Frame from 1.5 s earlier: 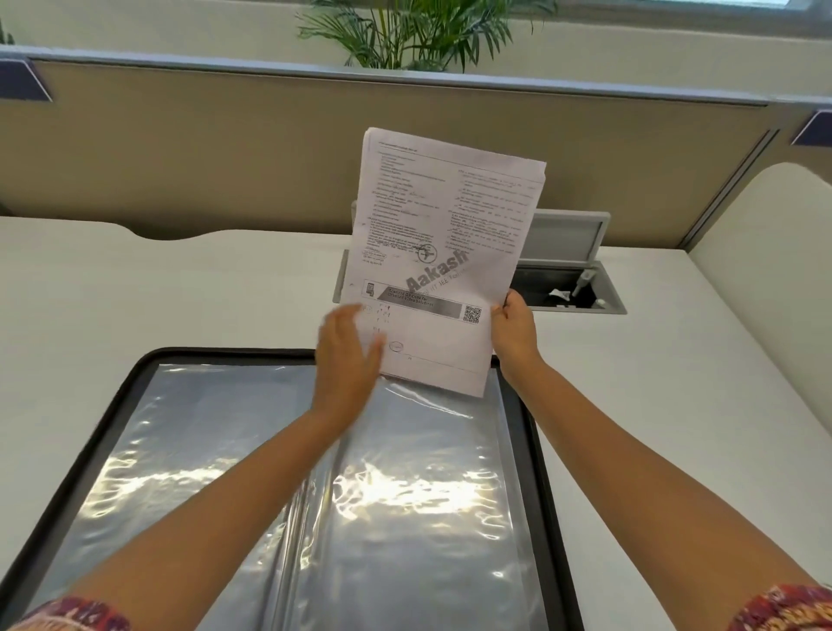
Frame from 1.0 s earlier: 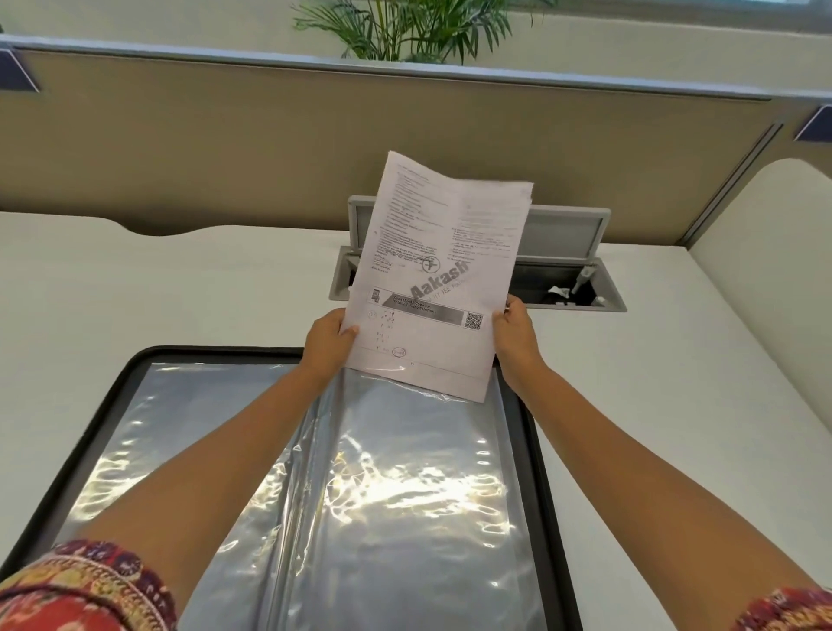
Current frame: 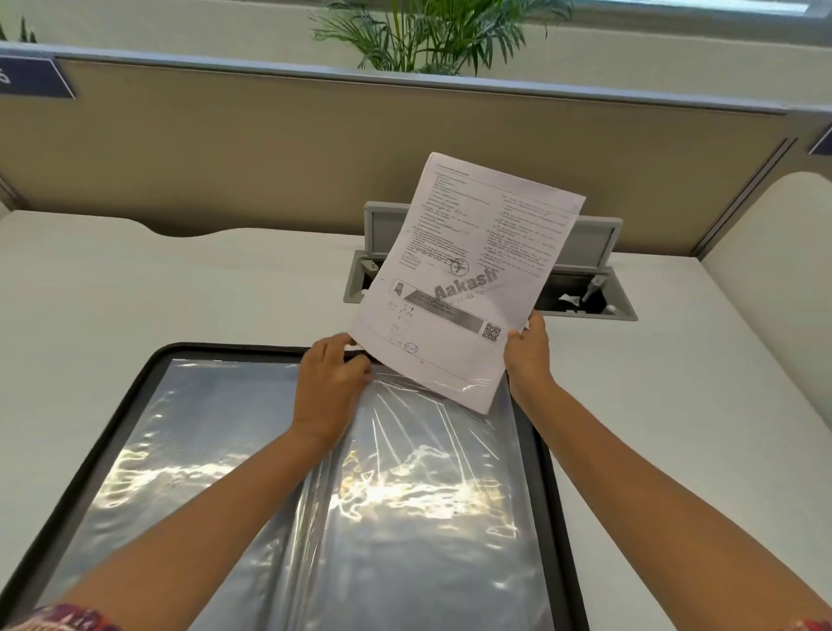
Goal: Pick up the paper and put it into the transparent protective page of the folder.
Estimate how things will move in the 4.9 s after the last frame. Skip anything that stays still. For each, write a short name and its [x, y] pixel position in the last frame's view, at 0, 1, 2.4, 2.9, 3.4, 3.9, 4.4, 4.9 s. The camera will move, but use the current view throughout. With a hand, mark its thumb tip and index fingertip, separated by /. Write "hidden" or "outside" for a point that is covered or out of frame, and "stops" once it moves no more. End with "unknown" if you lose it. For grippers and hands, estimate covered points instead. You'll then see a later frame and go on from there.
printed paper sheets: [464, 281] [441, 282] [419, 359] [421, 363] [421, 378] [421, 393] [422, 403] [418, 426]
left hand: [356, 385]/[354, 383] [362, 365]/[356, 364] [343, 336]/[357, 343] [360, 315]/[363, 326] [353, 332]/[350, 341] [358, 323]/[354, 340] [361, 341]/[354, 345] [355, 341]/[358, 348]
right hand: [514, 334]/[514, 310] [505, 324]/[496, 292] [488, 330]/[474, 326] [484, 332]/[478, 333] [482, 321]/[476, 323] [482, 337]/[476, 328] [485, 309]/[486, 295] [488, 325]/[474, 321]

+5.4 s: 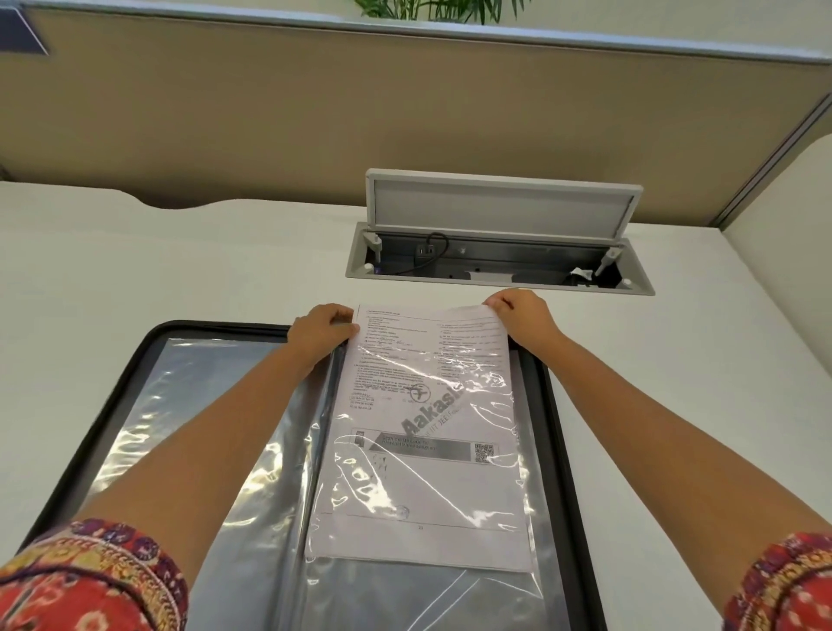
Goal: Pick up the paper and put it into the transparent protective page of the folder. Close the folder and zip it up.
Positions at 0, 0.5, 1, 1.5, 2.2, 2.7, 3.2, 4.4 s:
printed paper sheets: [425, 416] [424, 419] [418, 431] [421, 479] [422, 502] [413, 546] stops
left hand: [356, 325]/[355, 319] [353, 325]/[349, 299] [336, 313]/[333, 292] [337, 311]/[332, 291] [341, 314]/[340, 296] [340, 404]/[334, 369] [321, 464]/[316, 414] [191, 486]/[182, 444]
right hand: [494, 296]/[484, 306] [490, 295]/[477, 294] [451, 317]/[430, 306] [448, 329]/[430, 344] [456, 342]/[442, 358] [465, 351]/[445, 358] [488, 404]/[479, 351] [495, 510]/[507, 461]

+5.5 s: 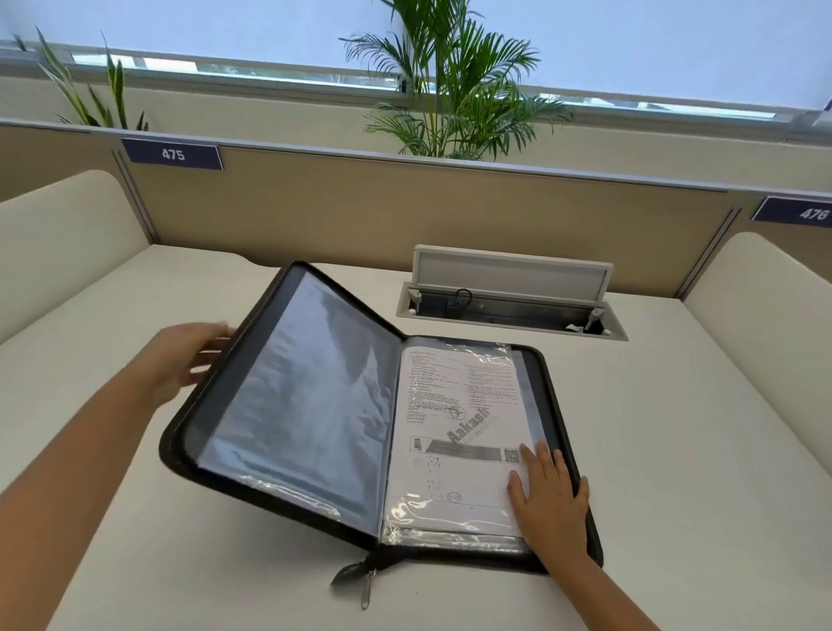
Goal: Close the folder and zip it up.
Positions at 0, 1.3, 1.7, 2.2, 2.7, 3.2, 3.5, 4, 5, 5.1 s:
maroon zip folder with clear sleeves: [390, 429] [502, 443] [493, 446] stops
left hand: [229, 325]/[239, 334] [417, 459]/[422, 441] [362, 523]/[383, 516] [371, 564]/[379, 535] [368, 561]/[368, 550] [358, 549]/[359, 550] [357, 548]/[356, 555] [357, 547]/[357, 555] [452, 492]/[425, 447] [451, 492]/[427, 447]
right hand: [515, 473]/[525, 441] [611, 442]/[575, 447] [602, 492]/[597, 479] [392, 601]/[404, 588] [364, 607]/[392, 596] [414, 613]/[438, 604] [463, 611]/[484, 610] [545, 621]/[573, 626] [621, 578]/[646, 588] [616, 557]/[638, 566]

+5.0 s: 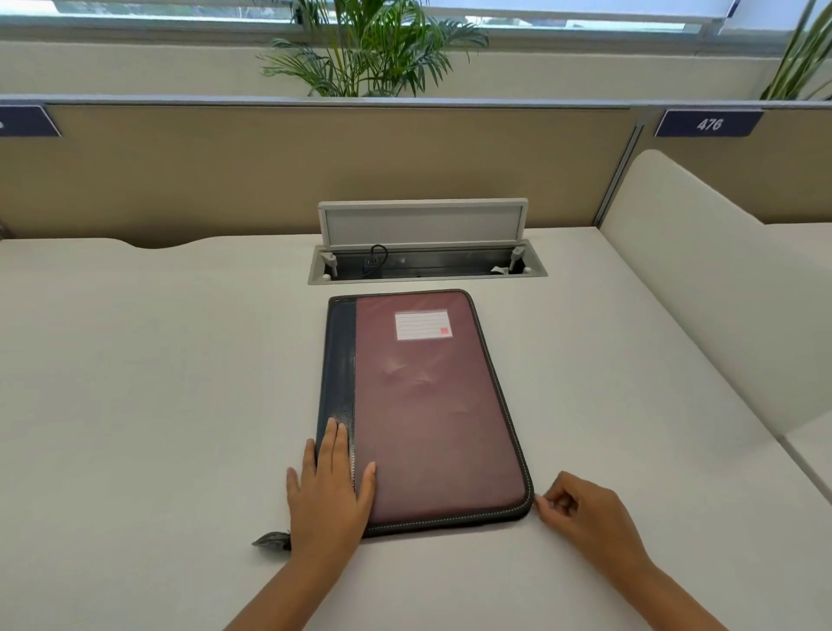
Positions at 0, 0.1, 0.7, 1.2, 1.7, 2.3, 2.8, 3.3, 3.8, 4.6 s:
left hand: [369, 462]/[338, 422] [368, 463]/[339, 422] [372, 461]/[347, 427] [369, 465]/[346, 430] [368, 469]/[345, 437] [366, 461]/[348, 443] [371, 473]/[350, 443] [371, 461]/[352, 429] [369, 454]/[347, 414] [376, 470]/[366, 420]
right hand: [539, 509]/[558, 515] [535, 490]/[552, 496] [495, 368]/[504, 373] [480, 319]/[490, 323] [472, 289]/[474, 290] [396, 282]/[398, 279] [352, 284]/[341, 279] [409, 305]/[410, 285] [467, 398]/[483, 371] [458, 442]/[473, 404]

